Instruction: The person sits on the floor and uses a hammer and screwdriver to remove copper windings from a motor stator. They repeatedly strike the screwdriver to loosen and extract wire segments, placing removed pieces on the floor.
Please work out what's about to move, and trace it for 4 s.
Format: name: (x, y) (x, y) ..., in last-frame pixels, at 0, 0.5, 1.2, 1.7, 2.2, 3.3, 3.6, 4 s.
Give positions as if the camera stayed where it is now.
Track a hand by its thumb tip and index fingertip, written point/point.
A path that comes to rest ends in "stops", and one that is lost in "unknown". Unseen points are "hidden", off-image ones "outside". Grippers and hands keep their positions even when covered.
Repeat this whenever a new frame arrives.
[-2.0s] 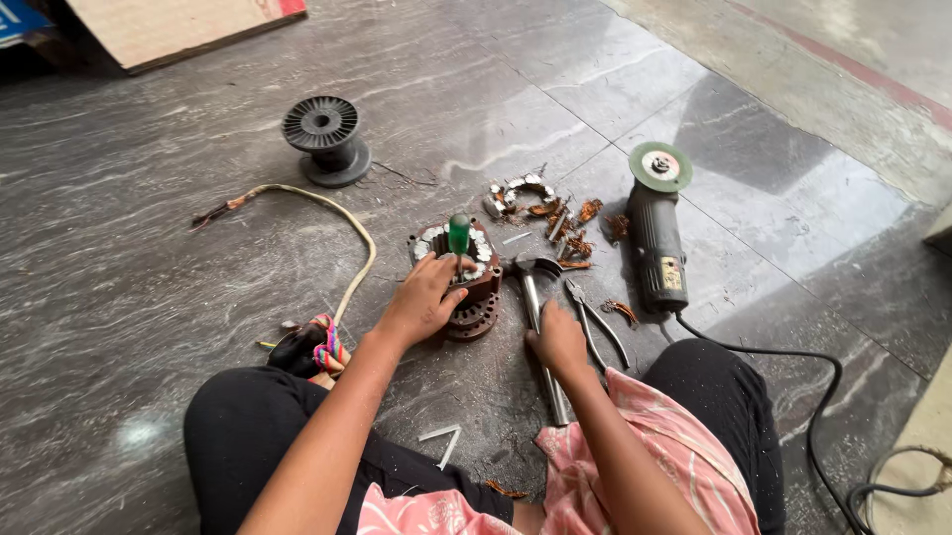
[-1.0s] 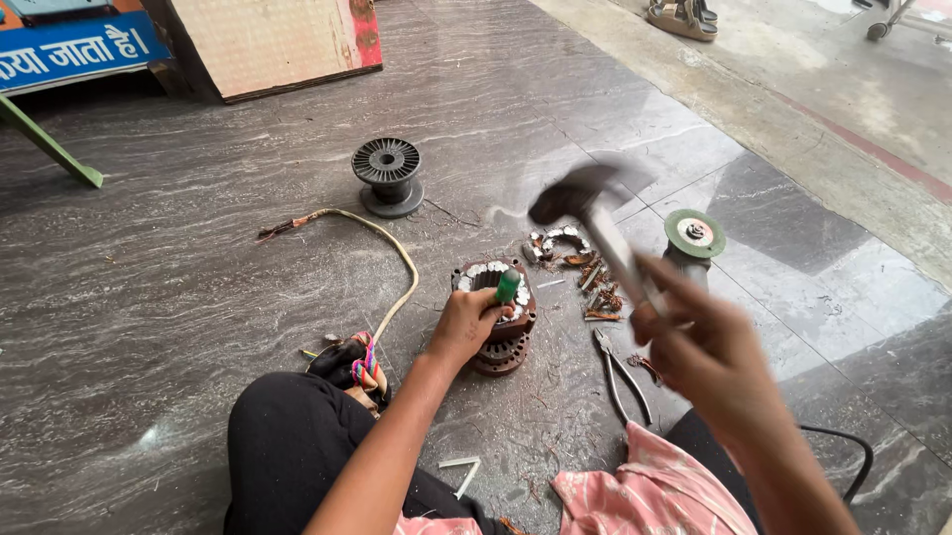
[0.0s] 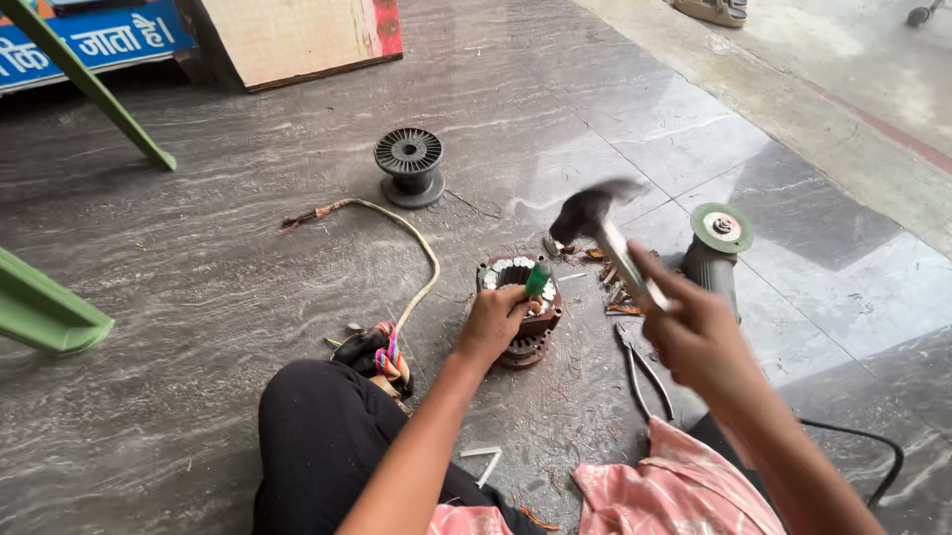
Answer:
steel claw hammer: (625, 265) (608, 279) (742, 181) (620, 267) (595, 291) (640, 350) (622, 386) (607, 393)
green-handled screwdriver: (534, 287) (533, 290) (536, 289) (531, 292) (529, 294) (527, 293) (524, 282) (520, 263)
left hand: (537, 306)/(538, 301) (534, 297)/(536, 290) (535, 303)/(531, 306) (534, 311)/(535, 302) (532, 341)/(532, 301) (512, 336)/(518, 275) (512, 331)/(527, 292) (513, 323)/(530, 282)
right hand: (652, 316)/(643, 257) (632, 329)/(627, 271) (746, 302)/(759, 205) (641, 332)/(640, 267) (616, 344)/(617, 284) (639, 365)/(648, 333) (610, 392)/(623, 380) (601, 419)/(622, 388)

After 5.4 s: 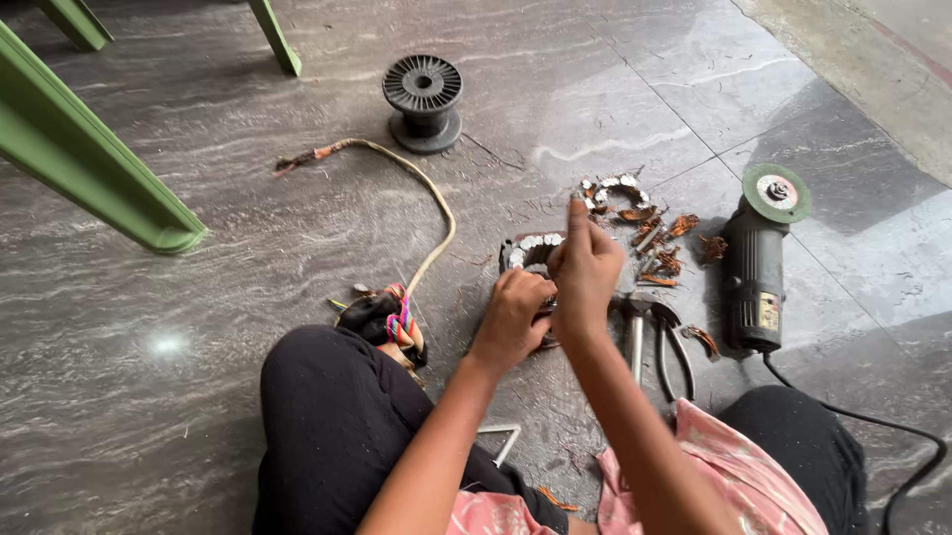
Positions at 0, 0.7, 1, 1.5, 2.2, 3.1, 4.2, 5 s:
green-handled screwdriver: hidden (789, 140) hidden hidden hidden hidden (726, 312) (935, 294)
square brown motor stator: (531, 265) (549, 277) (549, 275) (543, 274) (543, 283) (545, 270) (552, 282) (552, 283)
left hand: (553, 317)/(556, 288) (555, 324)/(567, 290) (549, 320)/(564, 288) (558, 311)/(559, 276) (518, 277)/(501, 255) (520, 244)/(506, 218) (531, 285)/(518, 230) (531, 286)/(519, 230)
right hand: (560, 220)/(560, 263) (930, 31)/(877, 122) (682, 231)/(686, 225) (583, 292)/(578, 296) (586, 300)/(581, 302) (590, 331)/(594, 290) (764, 251)/(750, 246) outside

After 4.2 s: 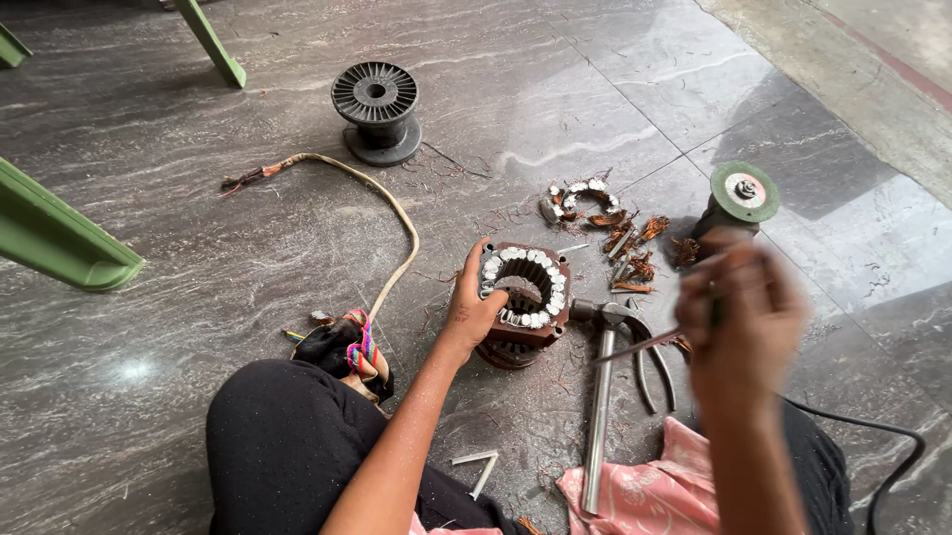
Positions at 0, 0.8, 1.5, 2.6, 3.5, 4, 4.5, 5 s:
green-handled screwdriver: (699, 321) (913, 303) (601, 281) hidden hidden hidden hidden hidden
square brown motor stator: (524, 291) (524, 293) (526, 291) (500, 289) (465, 275) (468, 284) (439, 272) (489, 289)
small round slotted stator ring: hidden hidden hidden hidden (508, 258) (508, 258) (507, 263) (493, 286)
left hand: (502, 296)/(486, 238) (502, 297)/(486, 239) (505, 296)/(487, 235) (484, 300)/(456, 256) (452, 294)/(424, 253) (457, 298)/(415, 258) (432, 289)/(384, 257) (478, 302)/(447, 255)
right hand: (734, 257)/(720, 251) outside/(927, 249) (678, 193)/(623, 254) (508, 364)/(565, 292) (547, 345)/(541, 322) (520, 345)/(519, 333) (522, 315)/(519, 263) (551, 329)/(534, 290)

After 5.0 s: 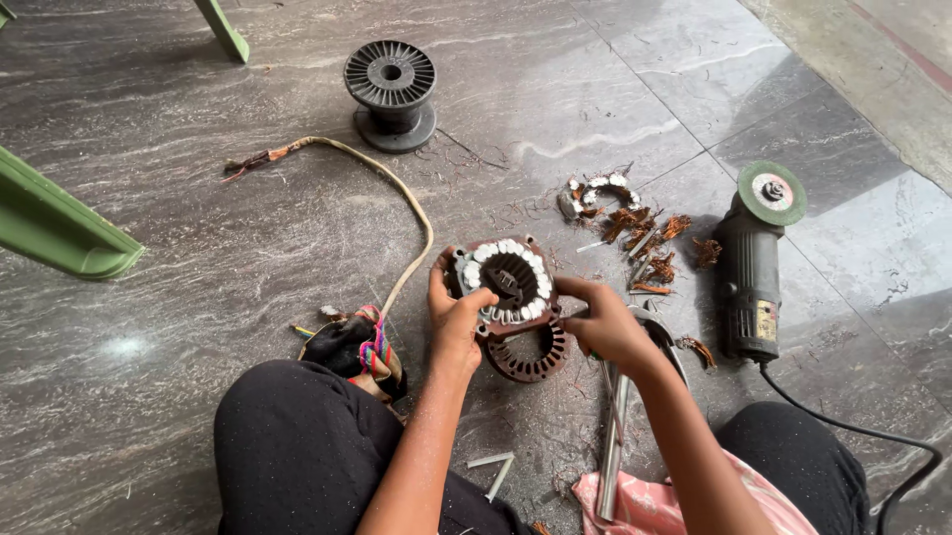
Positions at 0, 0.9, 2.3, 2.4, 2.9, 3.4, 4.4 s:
steel claw hammer: (617, 398) (617, 398) (617, 398) (617, 398) (617, 398) (617, 398) (587, 347)
green-handled screwdriver: hidden hidden (572, 248) (578, 250) (574, 251) (562, 245) (518, 225)
left hand: (489, 297)/(457, 246) (499, 265)/(470, 242) (537, 298)/(543, 286) (537, 297)/(543, 287) (532, 292)/(539, 280) (551, 278)/(548, 275) (522, 259)/(530, 252)
right hand: (563, 326)/(546, 286) (586, 292)/(587, 260) (543, 247)/(545, 228) (547, 257)/(550, 233) (551, 269)/(557, 252) (540, 262)/(543, 246) (580, 339)/(601, 328)

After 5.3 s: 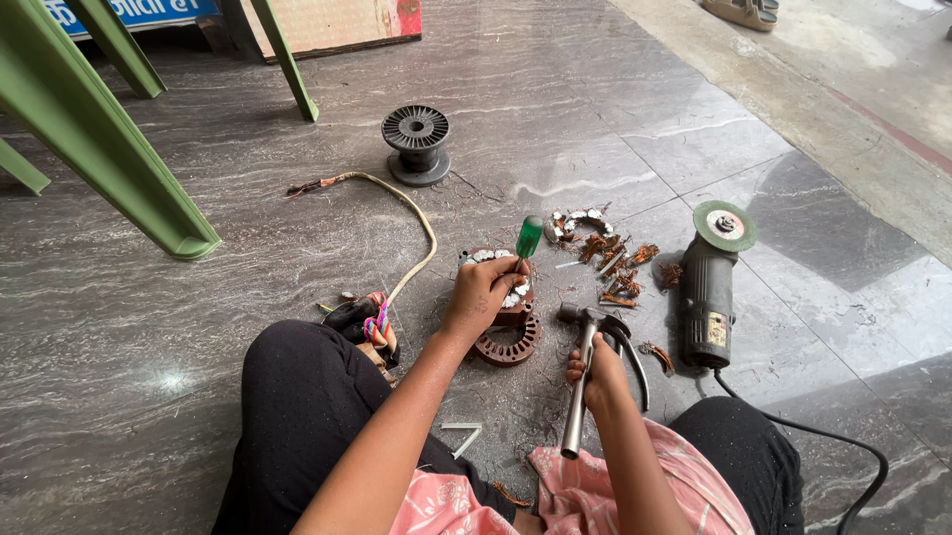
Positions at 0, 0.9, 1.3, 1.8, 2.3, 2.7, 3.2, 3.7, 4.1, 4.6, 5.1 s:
steel claw hammer: (582, 364) (621, 238) (612, 243) (601, 258) (672, 213) (655, 183) (597, 298) (594, 314) (600, 284) (756, 170) (756, 185)
green-handled screwdriver: (527, 247) (533, 255) (537, 252) (523, 256) (532, 257) (530, 257) (526, 255) (525, 259) (527, 257) (529, 258) (537, 266)
right hand: (599, 329)/(582, 343) (616, 261)/(627, 207) (612, 273)/(607, 212) (600, 277)/(594, 216) (656, 236)/(648, 204) (637, 224)/(651, 151) (589, 316)/(594, 271) (591, 328)/(596, 277) (605, 319)/(612, 263) (686, 236)/(714, 164) (705, 241)/(728, 160)

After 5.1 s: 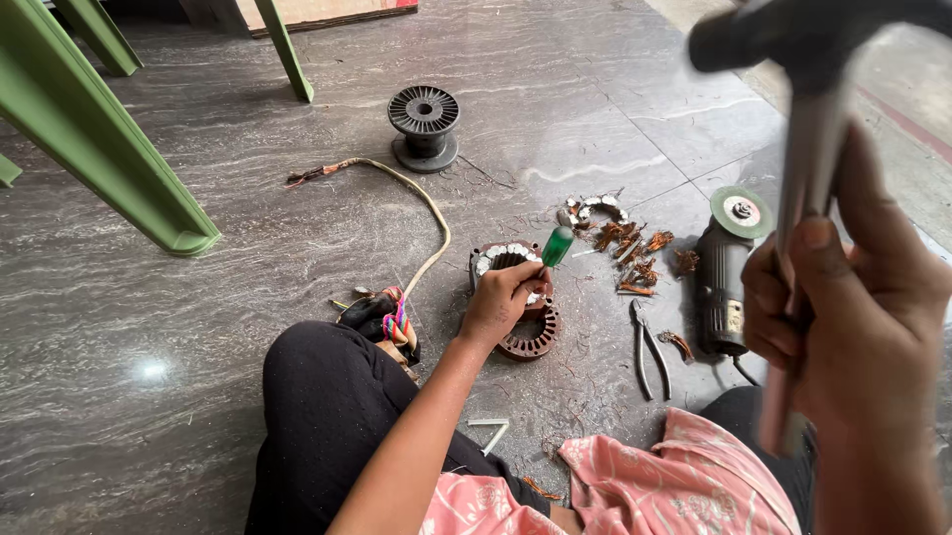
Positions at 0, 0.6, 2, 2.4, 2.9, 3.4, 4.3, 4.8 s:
steel claw hammer: (808, 178) (790, 176) (591, 275) (636, 237) (633, 247) (673, 247) (689, 235) (673, 236)
green-handled screwdriver: (553, 254) (548, 255) (538, 264) (538, 263) (545, 267) (543, 270) stops
right hand: (766, 240)/(789, 155) (758, 246)/(776, 153) (604, 312)/(599, 253) (618, 283)/(621, 211) (644, 289)/(650, 217) (662, 306)/(662, 240) (679, 288)/(677, 215) (661, 291)/(666, 222)

